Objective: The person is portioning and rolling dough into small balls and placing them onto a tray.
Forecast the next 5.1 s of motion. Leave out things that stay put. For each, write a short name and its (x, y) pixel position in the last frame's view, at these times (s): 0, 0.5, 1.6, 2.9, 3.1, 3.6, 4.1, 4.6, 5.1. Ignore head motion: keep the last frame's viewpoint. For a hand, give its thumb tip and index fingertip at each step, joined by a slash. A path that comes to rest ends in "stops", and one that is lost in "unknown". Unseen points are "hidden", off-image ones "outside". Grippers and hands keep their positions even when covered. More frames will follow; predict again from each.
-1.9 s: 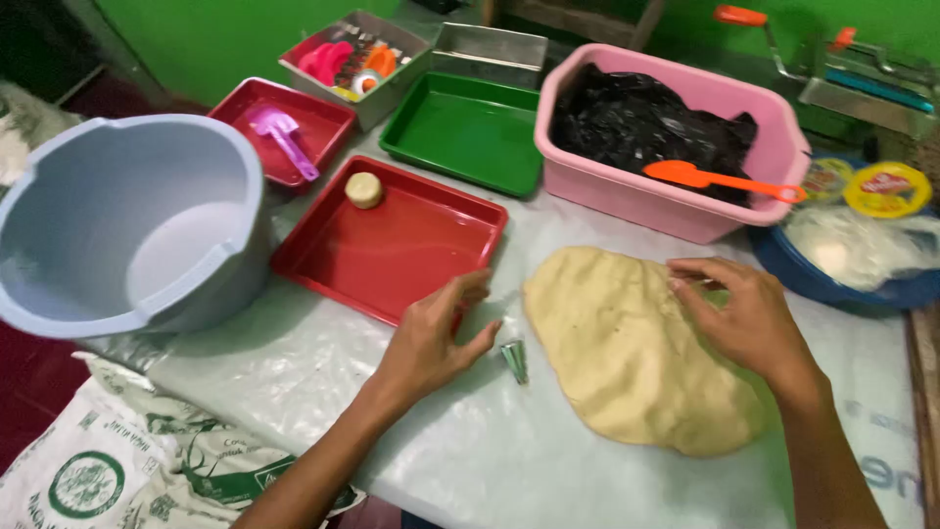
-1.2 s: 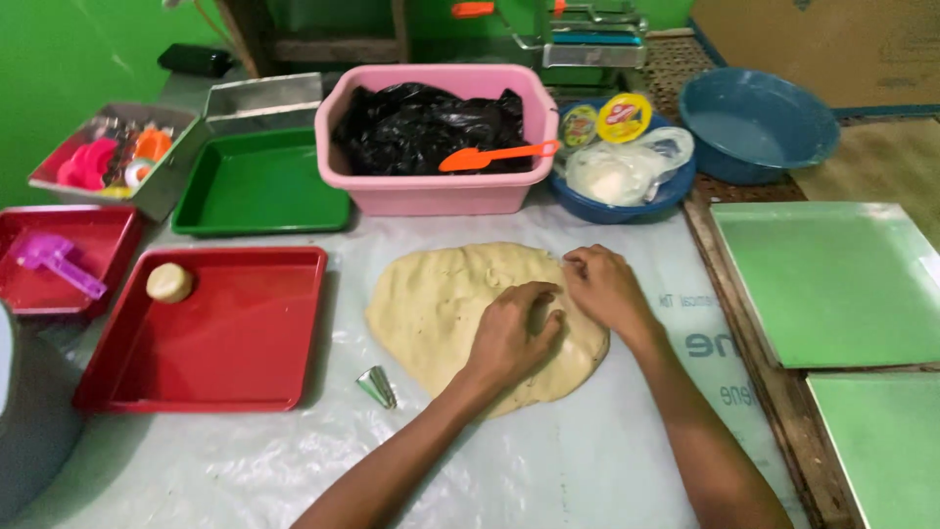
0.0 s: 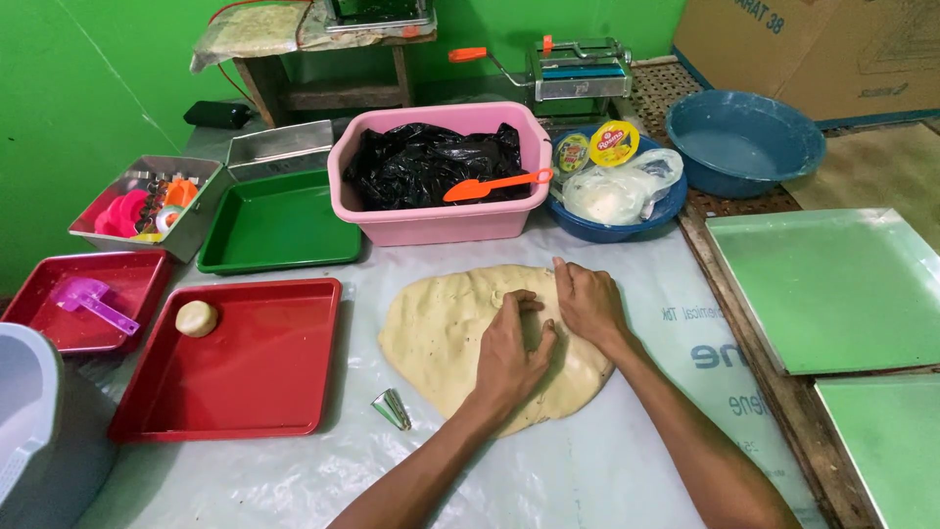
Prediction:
small piece of pale yellow dough: hidden (591, 293) (508, 303) (485, 304) (535, 302) (498, 307) (465, 311) (464, 306) (479, 308)
left hand: (549, 326)/(534, 298) (551, 332)/(537, 301) (494, 275)/(508, 259) (456, 287)/(463, 259) (440, 285)/(454, 259) (456, 288)/(457, 256) (447, 285)/(442, 258) (479, 286)/(468, 259) (507, 298)/(497, 277)
right hand: (557, 261)/(566, 294) (604, 248)/(591, 296) (521, 303)/(512, 289) (478, 297)/(473, 276) (518, 273)/(506, 276) (513, 268)/(507, 321) (470, 316)/(465, 275) (503, 302)/(495, 290) (554, 291)/(554, 277)

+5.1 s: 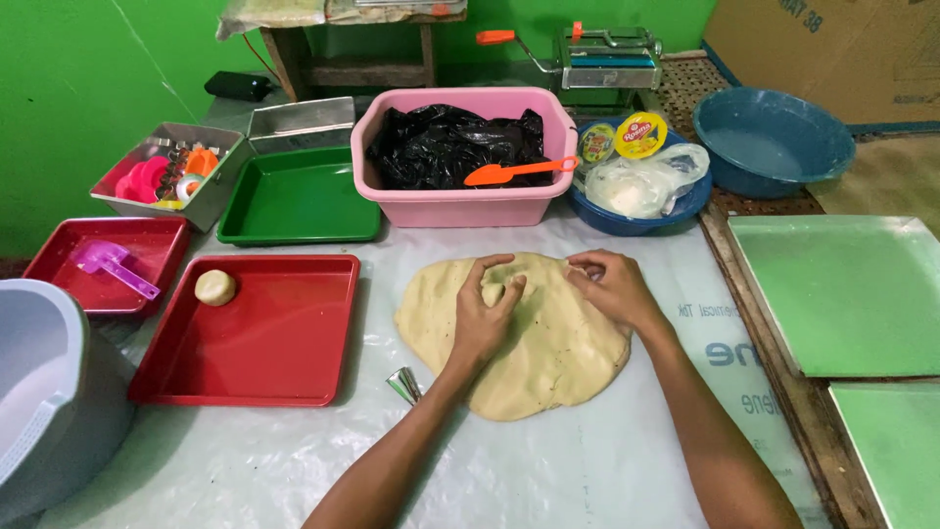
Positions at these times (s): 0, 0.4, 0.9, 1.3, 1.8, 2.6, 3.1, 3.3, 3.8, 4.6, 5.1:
left hand: (525, 282)/(514, 261) (523, 281)/(514, 258) (520, 279)/(510, 258) (514, 279)/(513, 264) (526, 282)/(488, 243) (530, 282)/(515, 263) (475, 259)/(483, 235) (472, 259)/(474, 236) (468, 259)/(471, 235) (525, 281)/(518, 249) (485, 248)/(515, 248)
right hand: (569, 278)/(570, 264) (571, 282)/(567, 267) (583, 272)/(572, 253) (608, 247)/(605, 227) (513, 299)/(502, 263) (551, 271)/(541, 256) (486, 291)/(476, 269) (495, 269)/(484, 265) (526, 257)/(522, 304) (496, 307)/(494, 254) (532, 277)/(524, 259)

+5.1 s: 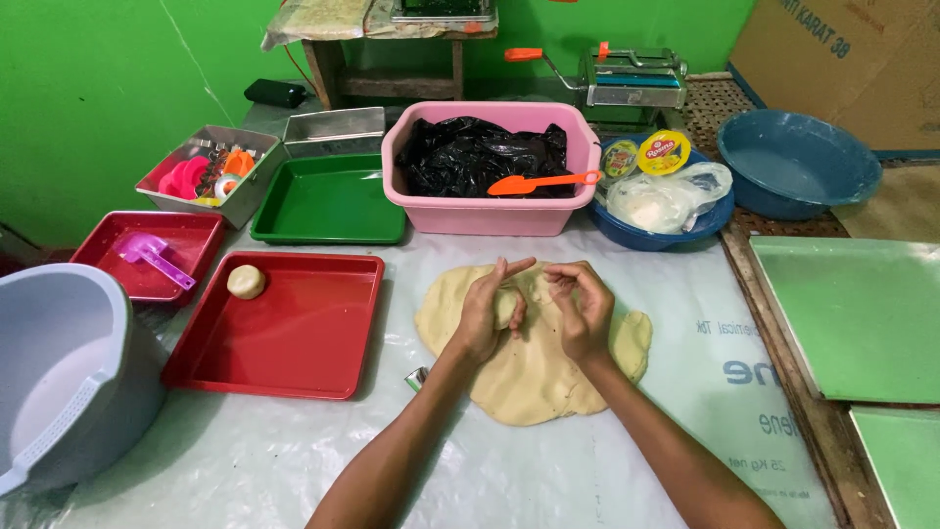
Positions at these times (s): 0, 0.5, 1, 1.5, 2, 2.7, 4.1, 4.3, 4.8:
small piece of pale yellow dough: (505, 307) (508, 304) (518, 298) (520, 302) (523, 298) (521, 290) (519, 293) (518, 292) (514, 301)
left hand: (502, 257)/(532, 258) (522, 283)/(536, 262) (537, 293)/(531, 254) (527, 304)/(515, 249) (533, 301)/(532, 259) (538, 299)/(522, 251) (531, 308)/(518, 254) (522, 300)/(517, 255) (516, 294)/(520, 257)
right hand: (548, 287)/(541, 268) (554, 285)/(544, 275) (525, 295)/(523, 280) (512, 303)/(505, 292) (518, 292)/(513, 287) (538, 273)/(530, 268) (547, 267)/(541, 257) (546, 267)/(540, 258) (576, 240)/(580, 222)

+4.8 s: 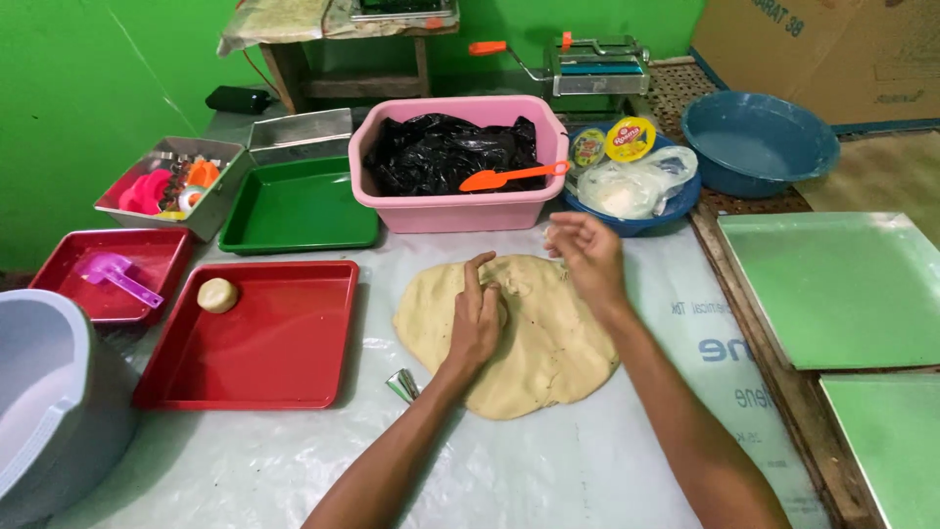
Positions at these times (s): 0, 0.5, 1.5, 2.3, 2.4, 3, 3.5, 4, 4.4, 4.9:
small piece of pale yellow dough: (492, 298) (491, 298) (491, 296) (493, 296) (494, 297) (491, 296) (550, 289) (479, 306) (488, 299) (498, 291)
left hand: (493, 291)/(495, 254) (496, 287)/(496, 256) (501, 282)/(499, 259) (497, 279)/(500, 258) (489, 280)/(495, 255) (479, 251)/(487, 246) (465, 238)/(487, 262) (441, 252)/(473, 233) (516, 257)/(536, 259) (489, 257)/(491, 245)
right hand: (549, 234)/(553, 216) (567, 290)/(568, 264) (578, 286)/(572, 294) (566, 295)/(574, 290) (566, 294)/(573, 290) (551, 255)/(552, 244) (525, 250)/(530, 286) (458, 313)/(458, 286) (479, 289)/(503, 230) (514, 270)/(504, 243)

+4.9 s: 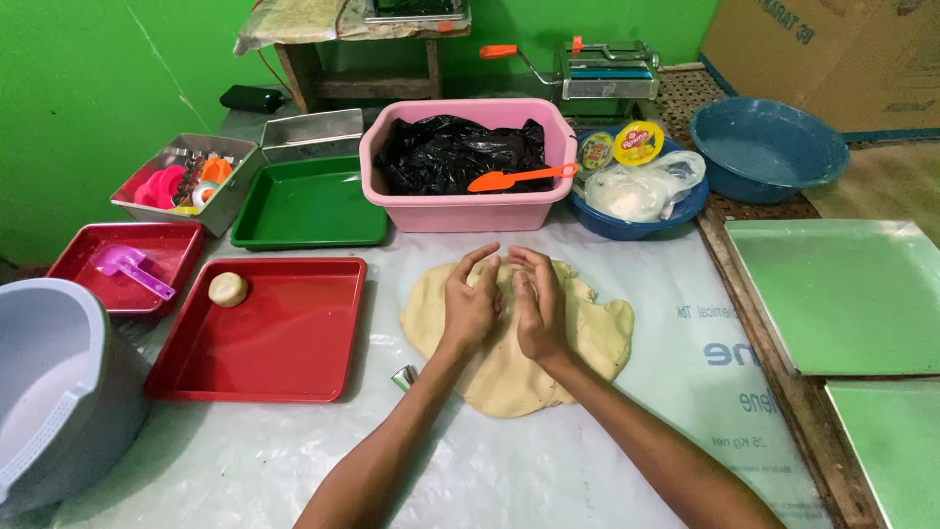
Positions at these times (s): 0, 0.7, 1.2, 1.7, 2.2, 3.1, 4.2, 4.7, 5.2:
small piece of pale yellow dough: (504, 294) (502, 294) (484, 301) hidden hidden (471, 297) (499, 295) (521, 299) (485, 316)
left hand: (495, 259)/(497, 247) (506, 280)/(468, 238) (467, 265)/(485, 259) (474, 263)/(489, 241) (485, 270)/(515, 256) (456, 264)/(489, 260) (475, 262)/(470, 257) (454, 257)/(461, 242) (490, 276)/(480, 236)
right hand: (520, 273)/(511, 246) (514, 275)/(511, 259) (486, 292)/(475, 281) (518, 268)/(513, 319) (471, 301)/(473, 259) (519, 272)/(507, 262) (475, 298)/(484, 267) (497, 285)/(496, 306) (459, 327)/(472, 265)

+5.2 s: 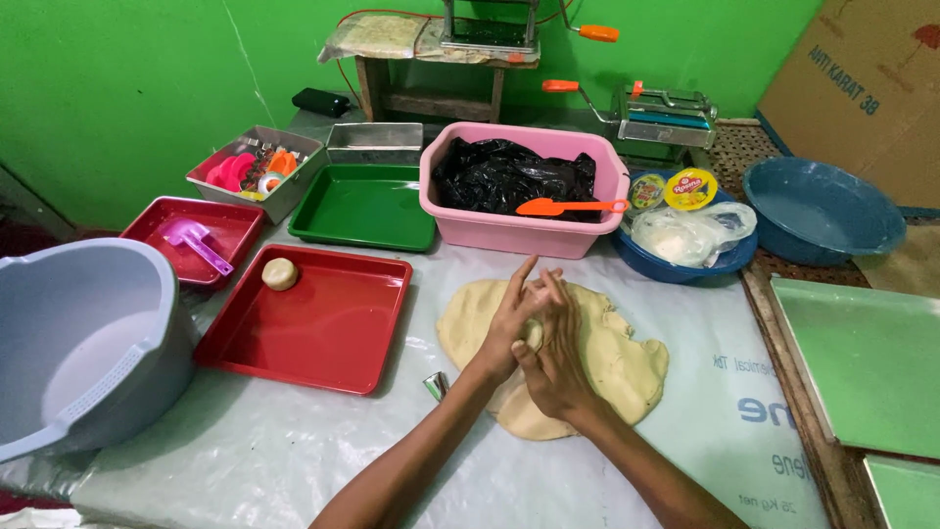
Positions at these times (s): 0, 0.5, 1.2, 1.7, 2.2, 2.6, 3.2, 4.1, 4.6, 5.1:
small piece of pale yellow dough: (533, 334) (529, 312) (518, 309) (523, 328) (529, 351) (534, 341) (547, 346) (568, 354) (553, 349) (550, 340)
left hand: (543, 295)/(535, 255) (550, 312)/(538, 268) (517, 276)/(537, 284) (509, 269)/(551, 292) (495, 279)/(543, 259) (509, 287)/(535, 264) (487, 283)/(496, 240) (570, 357)/(533, 283) (534, 312)/(520, 268) (525, 304)/(527, 275)
right hand: (509, 340)/(527, 281) (533, 321)/(546, 275) (563, 311)/(547, 294) (573, 304)/(560, 318) (509, 386)/(510, 309) (554, 313)/(543, 270) (531, 327)/(530, 302) (584, 331)/(583, 270) (571, 326)/(555, 262) (585, 324)/(561, 249)

